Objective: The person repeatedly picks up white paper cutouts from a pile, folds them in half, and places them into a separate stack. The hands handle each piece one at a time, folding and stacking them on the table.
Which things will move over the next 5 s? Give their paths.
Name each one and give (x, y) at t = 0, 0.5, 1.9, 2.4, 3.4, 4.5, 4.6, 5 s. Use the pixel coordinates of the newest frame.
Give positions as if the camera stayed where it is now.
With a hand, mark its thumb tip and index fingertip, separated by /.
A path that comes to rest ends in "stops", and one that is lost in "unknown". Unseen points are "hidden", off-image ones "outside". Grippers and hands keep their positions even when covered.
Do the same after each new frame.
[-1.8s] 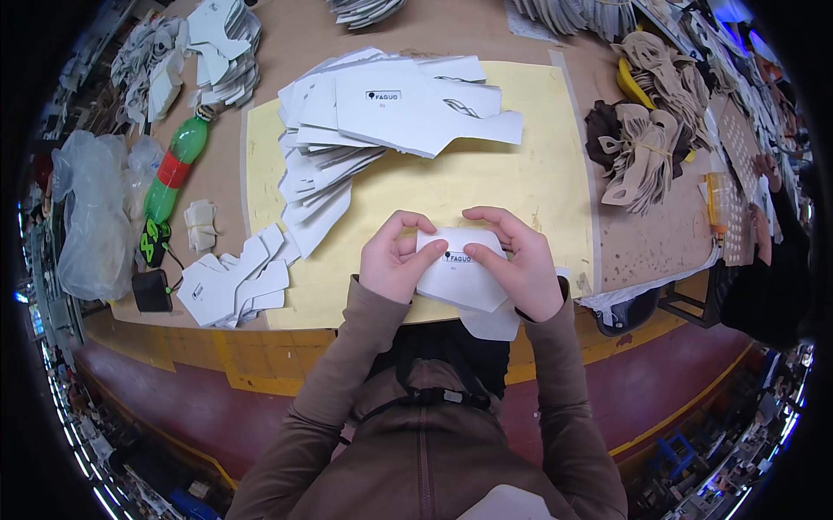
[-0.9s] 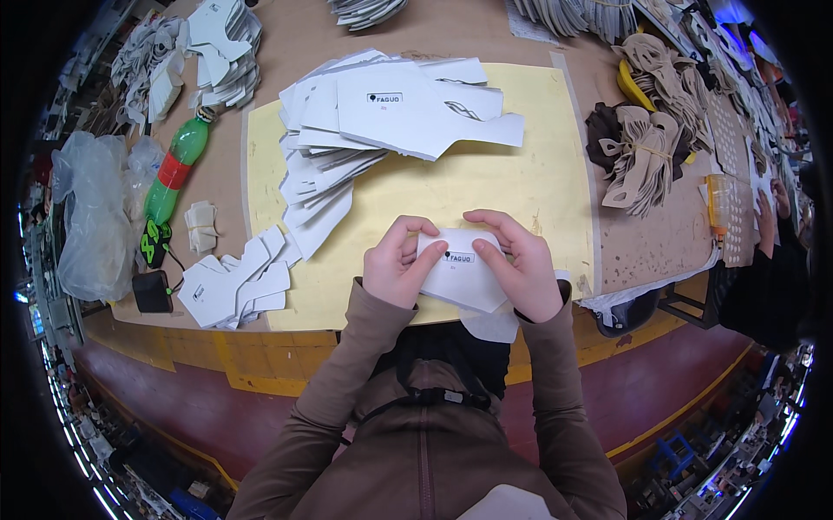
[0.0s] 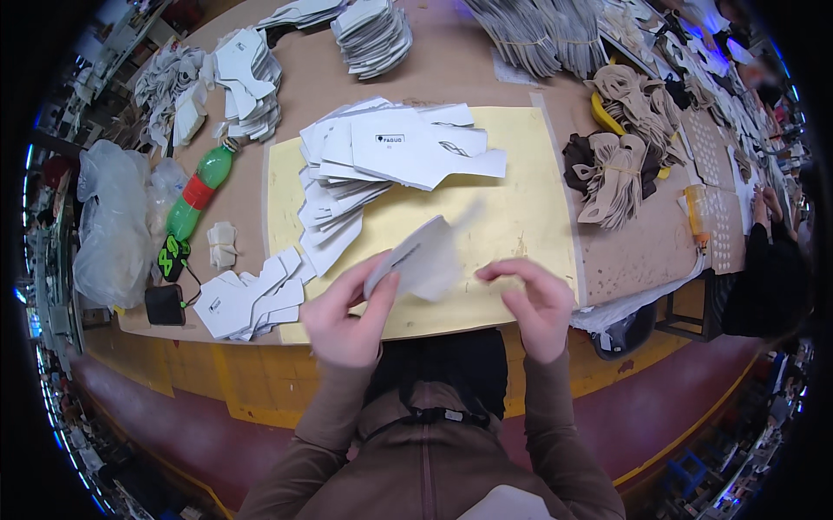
white cutout with black logo: (419, 260) (498, 262) (509, 274) (508, 275) (512, 272) stops
left hand: (402, 285)/(383, 244) (437, 306)/(440, 286) (467, 294)/(460, 268) (461, 283)/(464, 274) (515, 311)/(531, 270) (501, 316)/(521, 265) (503, 315)/(524, 262) (517, 320)/(529, 264)
right hand: (495, 292)/(490, 252) (550, 275)/(542, 255) (493, 310)/(498, 293) (556, 265)/(559, 249) (556, 279)/(558, 270) (515, 282)/(532, 248) (523, 281)/(540, 248) (539, 277)/(550, 246)

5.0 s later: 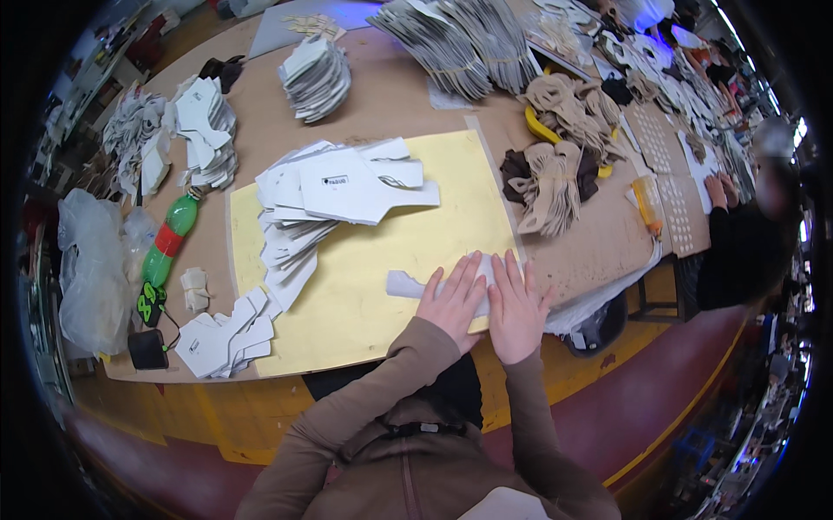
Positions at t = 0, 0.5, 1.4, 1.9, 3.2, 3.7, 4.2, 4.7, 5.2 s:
white cutout with black logo: (469, 283) (467, 300) (475, 290) (482, 300) (231, 319) (219, 335) stops
white cutout with black logo: (351, 187) (351, 187) (351, 187) (351, 187) (351, 187) (361, 180) (460, 207) (415, 255) (388, 299)
left hand: (478, 333)/(481, 279) (486, 328)/(491, 274) (494, 309)/(494, 269) (487, 319)/(490, 287) (224, 325)/(195, 323) (222, 350)/(197, 347) (177, 333)/(163, 340) (204, 330)/(185, 328) (369, 310)/(356, 291)
right hand: (493, 289)/(499, 259) (490, 309)/(498, 280) (515, 304)/(515, 275) (523, 307)/(521, 265) (451, 260)/(433, 244) (377, 203)/(342, 171) (493, 235)/(473, 204) (455, 278)/(424, 256) (424, 305)/(391, 295)

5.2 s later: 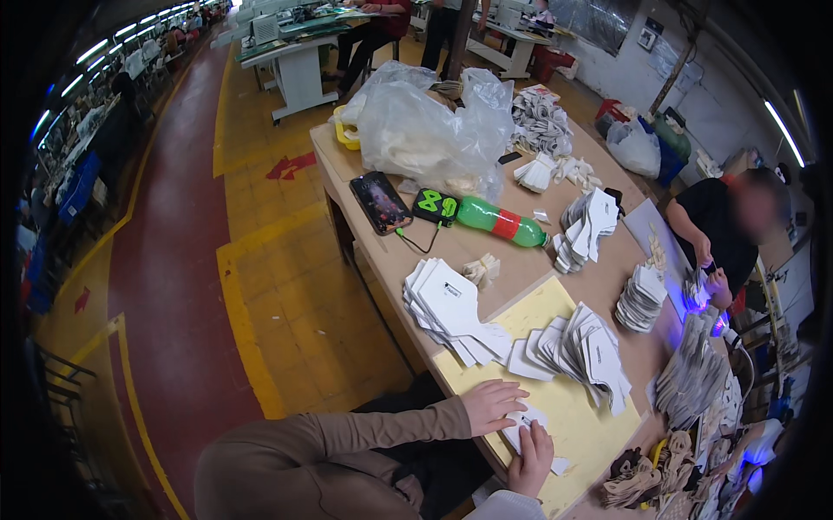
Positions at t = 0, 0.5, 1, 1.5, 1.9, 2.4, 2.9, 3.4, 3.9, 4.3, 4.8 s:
white cutout with black logo: (528, 432) (526, 431) (531, 441) (534, 450) (529, 447) (525, 447) (521, 449) (526, 447) (519, 451) stops
left hand: (511, 421)/(522, 406) (503, 423)/(522, 407) (515, 424)/(522, 417) (510, 425)/(520, 414) (495, 432)/(513, 421) (494, 445)/(505, 439) (489, 446)/(500, 441) (500, 437)/(514, 426) (483, 449)/(512, 444) (486, 448)/(509, 446) (489, 446)/(515, 437)
right hand: (521, 454)/(523, 430) (517, 459)/(543, 438) (542, 460)/(556, 446) (556, 468)/(563, 459) (523, 473)/(536, 463) (494, 474)/(518, 460) (494, 475)/(518, 464) (500, 469)/(533, 455) (490, 467)/(516, 455) stops

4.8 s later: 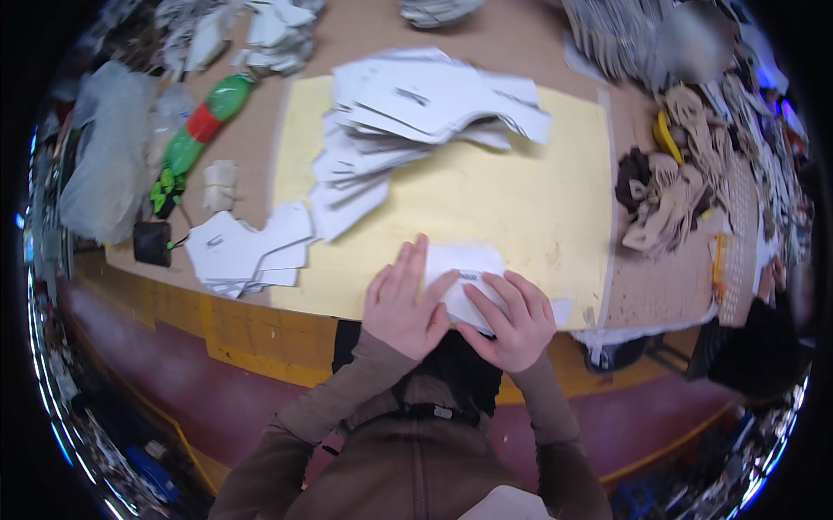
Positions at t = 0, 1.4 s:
white cutout with black logo: (469, 282) (435, 293)
left hand: (435, 306)/(451, 273) (428, 331)/(433, 331)
right hand: (463, 320)/(474, 287) (444, 337)/(445, 330)

